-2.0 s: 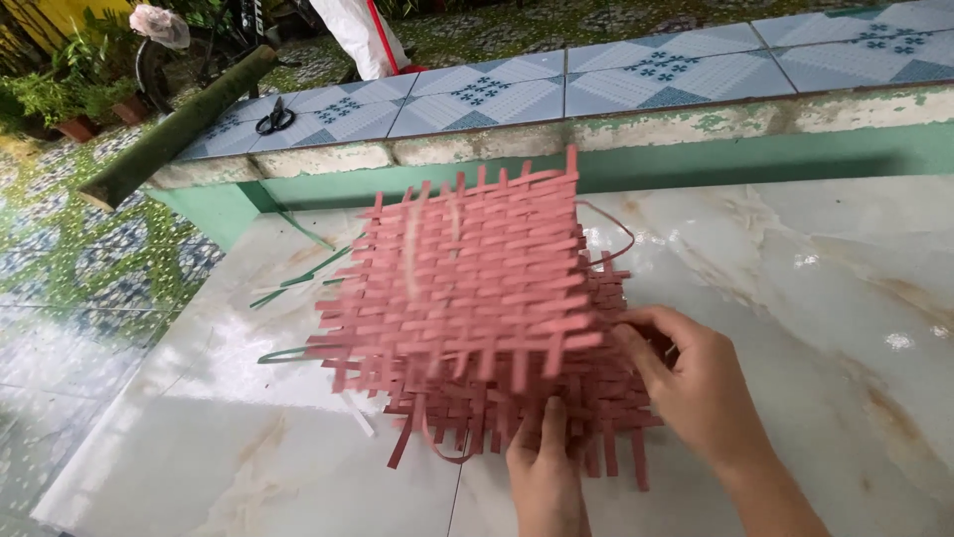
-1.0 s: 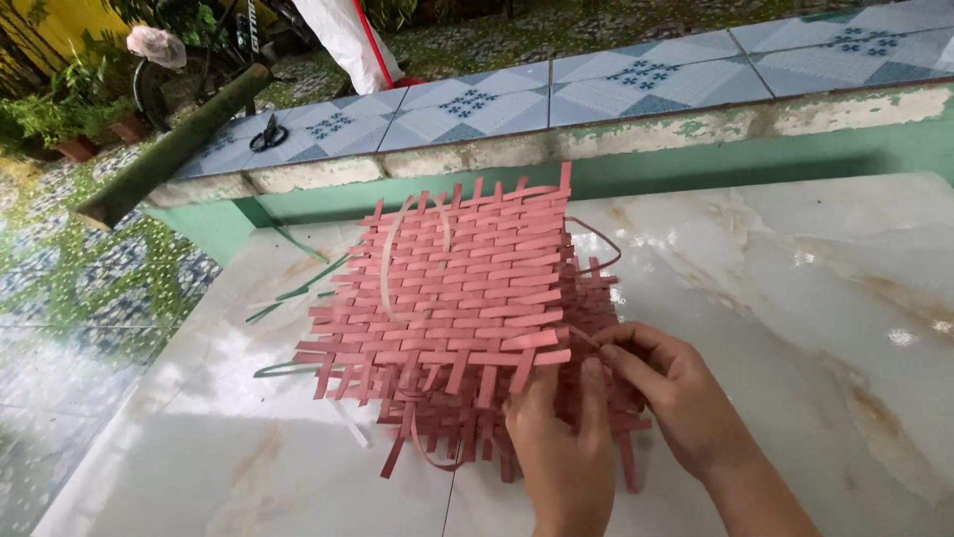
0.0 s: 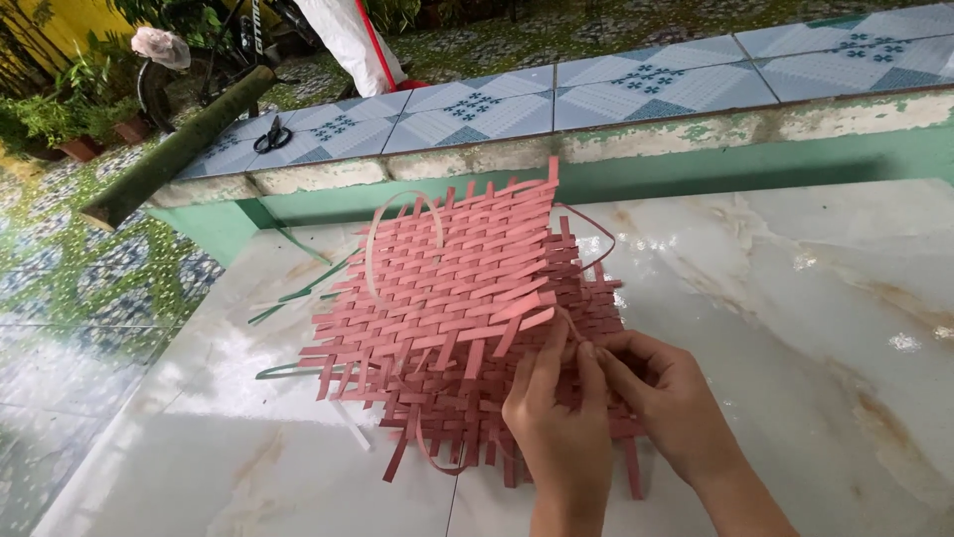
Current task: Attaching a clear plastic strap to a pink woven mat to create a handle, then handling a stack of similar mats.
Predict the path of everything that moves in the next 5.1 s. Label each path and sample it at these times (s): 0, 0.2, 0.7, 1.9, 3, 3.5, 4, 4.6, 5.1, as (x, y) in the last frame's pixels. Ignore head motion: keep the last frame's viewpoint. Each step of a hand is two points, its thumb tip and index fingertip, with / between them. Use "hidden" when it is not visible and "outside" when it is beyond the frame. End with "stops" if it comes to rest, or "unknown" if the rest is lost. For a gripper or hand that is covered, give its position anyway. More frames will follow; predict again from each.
stack of pink woven mats with strap handle: (467, 328) (465, 331) (460, 337) (484, 332) (474, 326) (464, 333) (461, 338) (430, 377) (413, 387)
left hand: (579, 347)/(558, 314) (579, 349)/(561, 319) (524, 388)/(541, 350) (492, 346)/(504, 339) (497, 344)/(520, 343) (501, 416)/(514, 394) (520, 513)/(507, 486) (407, 498)/(385, 476) (390, 490)/(385, 483)
right hand: (594, 351)/(578, 361) (604, 325)/(583, 320) (576, 344)/(567, 353) (599, 344)/(579, 347) (631, 332)/(606, 322) (634, 335)/(612, 326) (630, 417)/(600, 387) (509, 525)/(509, 508) unknown

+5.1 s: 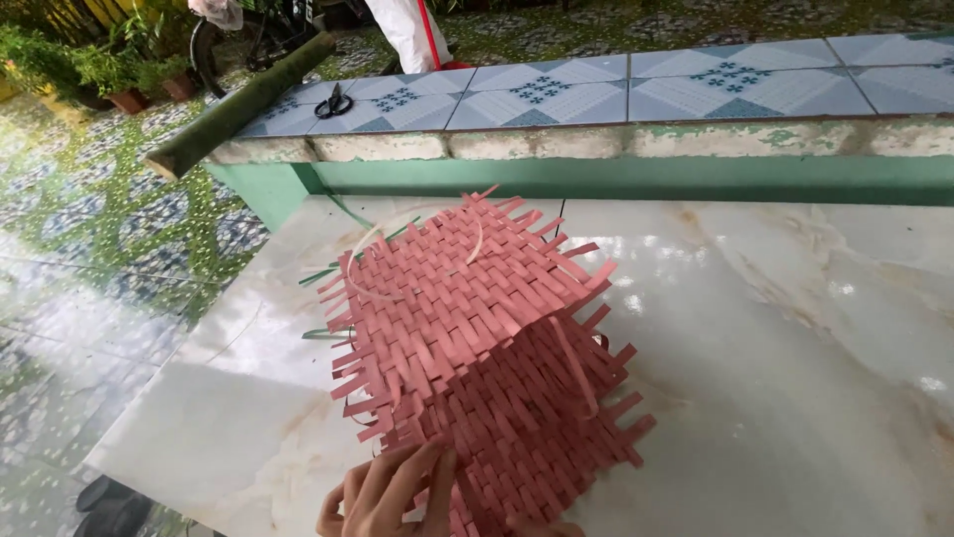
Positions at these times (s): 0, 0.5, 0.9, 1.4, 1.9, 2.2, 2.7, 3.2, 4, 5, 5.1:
stack of pink woven mats with strap handle: (480, 358) (460, 356) (463, 351) (466, 351) (469, 352) (468, 352) (471, 355) (474, 354) (469, 357) (486, 356) (487, 355)
left hand: (452, 454)/(448, 448) (567, 483)/(530, 481) (525, 388)/(510, 379) (535, 389)/(498, 386) (535, 397)/(496, 393) (542, 401)/(531, 408) (509, 378)/(547, 393) (515, 362)/(550, 411) (512, 374)/(548, 416) unknown

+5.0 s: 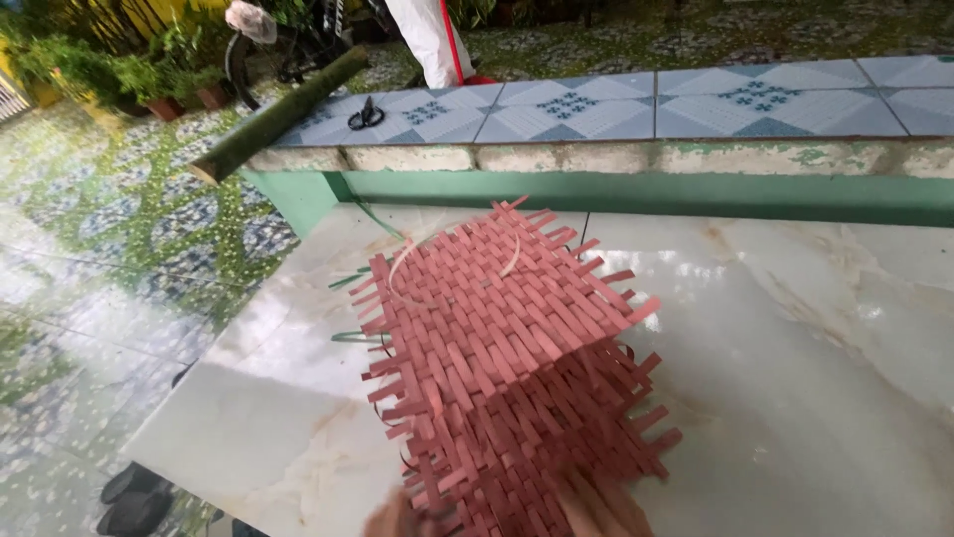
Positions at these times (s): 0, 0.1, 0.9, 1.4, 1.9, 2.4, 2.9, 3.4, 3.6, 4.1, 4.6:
stack of pink woven mats with strap handle: (508, 365) (509, 365) (557, 352) (578, 335) (575, 330) (651, 336) (798, 336) (822, 328) (819, 344) (826, 350) (837, 352)
right hand: (533, 522)/(545, 471) (547, 520)/(564, 473) (635, 486)/(649, 412) (701, 427)/(714, 364) (713, 423)/(728, 373) (807, 449)/(820, 380) outside outside outside outside outside

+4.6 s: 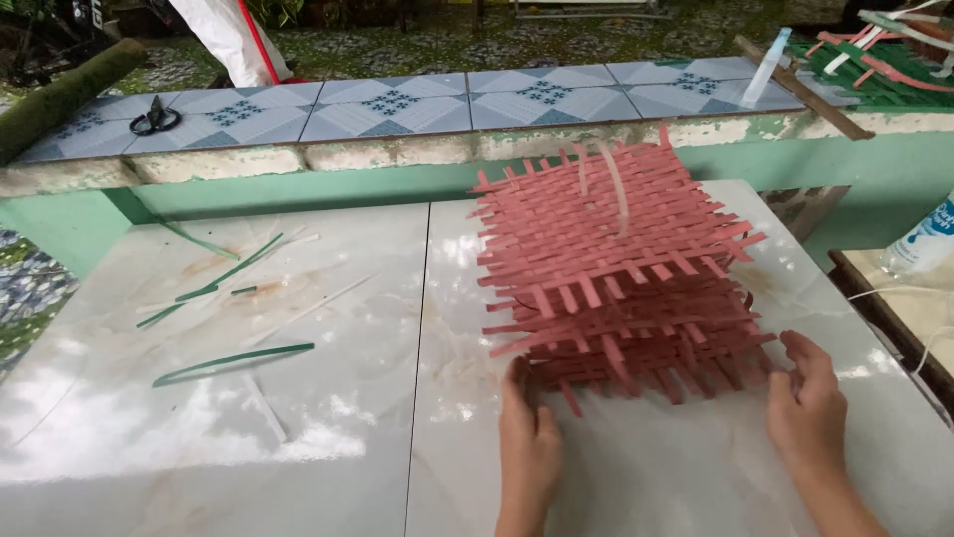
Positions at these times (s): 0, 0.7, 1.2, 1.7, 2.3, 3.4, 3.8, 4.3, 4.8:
stack of pink woven mats with strap handle: (619, 273) (634, 273) (634, 271) (637, 271) (637, 273) (635, 273) (634, 272) (650, 272) (655, 269)
left hand: (537, 411)/(520, 358) (510, 403)/(493, 379) (565, 329)/(546, 316) (563, 319)/(561, 320) (560, 315)/(561, 318) (483, 380)/(478, 359) (482, 410)/(479, 386) (530, 422)/(527, 402) (685, 453)/(692, 414)
right hand: (782, 378)/(788, 336) (774, 373)/(781, 356) (663, 326)/(668, 318) (689, 318)/(692, 310) (681, 321)/(688, 319) (644, 398)/(686, 367) (648, 379)/(648, 347) (703, 373)/(716, 339) (726, 354)/(733, 359)

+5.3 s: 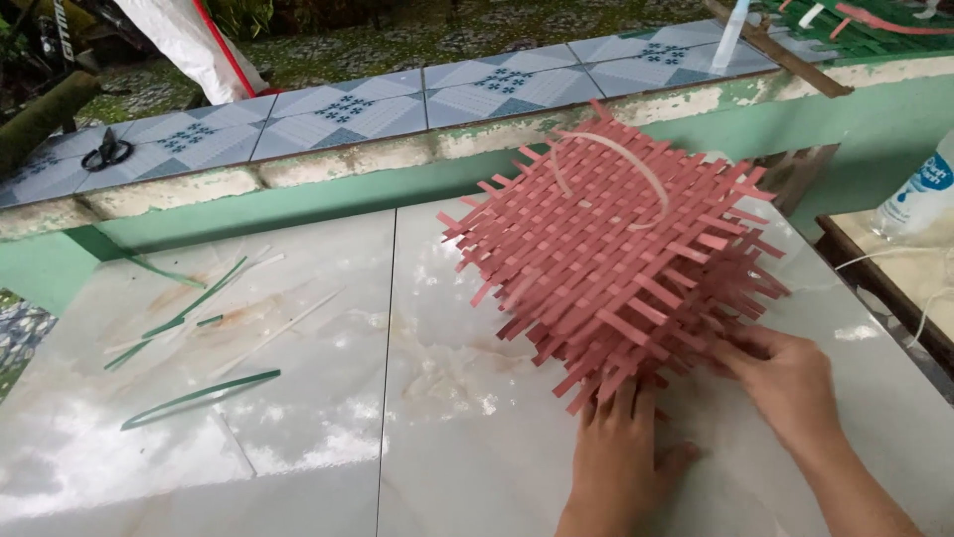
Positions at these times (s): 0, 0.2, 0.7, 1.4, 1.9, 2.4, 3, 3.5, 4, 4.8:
stack of pink woven mats with strap handle: (614, 260) (610, 258) (605, 269) (588, 285) (588, 285) (584, 293) (519, 309) (489, 322) (487, 322) (497, 323)
left hand: (700, 452)/(655, 388) (692, 453)/(654, 405) (666, 474)/(614, 406) (565, 480)/(539, 437) (517, 404)/(516, 394) (506, 407)/(515, 408) (425, 458)/(434, 444) (487, 475)/(494, 451) (518, 492)/(510, 476) (518, 493)/(513, 459)
right hand: (704, 338)/(704, 339) (698, 345)/(700, 348) (652, 380)/(679, 403) (753, 394)/(749, 389) (720, 401)/(707, 367) (702, 422)/(705, 386) (591, 491)/(601, 452) (522, 517)/(519, 500) (533, 477)/(543, 480) (541, 484)/(557, 487)

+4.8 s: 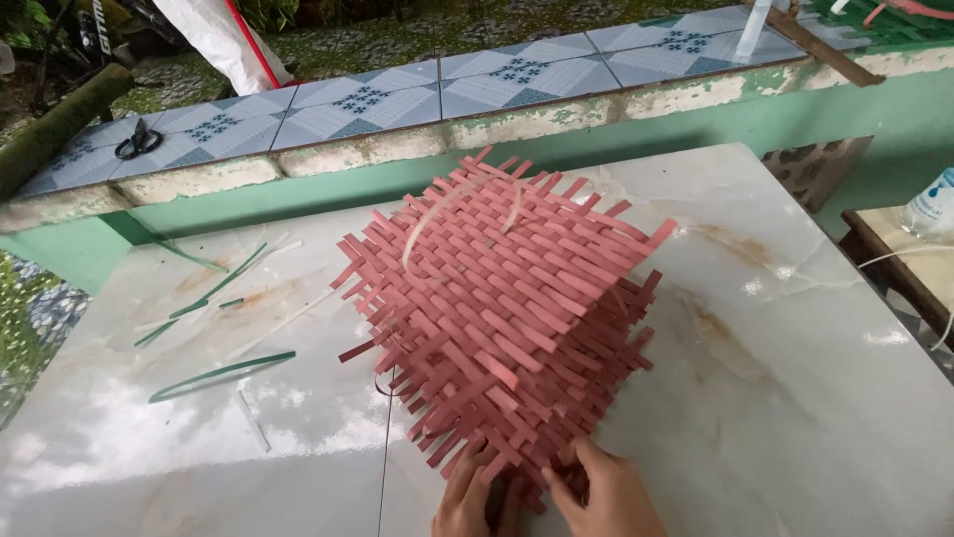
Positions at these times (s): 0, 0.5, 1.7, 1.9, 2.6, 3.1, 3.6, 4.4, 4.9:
stack of pink woven mats with strap handle: (504, 313) (493, 312) (492, 315) (491, 315) (489, 306) (448, 318) (421, 332) (426, 331) (416, 326)
left hand: (521, 480)/(516, 447) (515, 481)/(515, 461) (516, 485)/(511, 460) (518, 483)/(512, 460) (440, 466)/(455, 438) (459, 483)/(453, 458) (462, 481)/(409, 452) (447, 478)/(395, 445) (433, 482)/(393, 441)
right hand: (544, 473)/(561, 477) (523, 459)/(533, 459) (595, 365)/(595, 365) (591, 367)/(591, 363) (589, 422)/(598, 392) (506, 514)/(519, 470) (502, 451)/(513, 424) (561, 387)/(562, 360) (524, 351)/(521, 359)

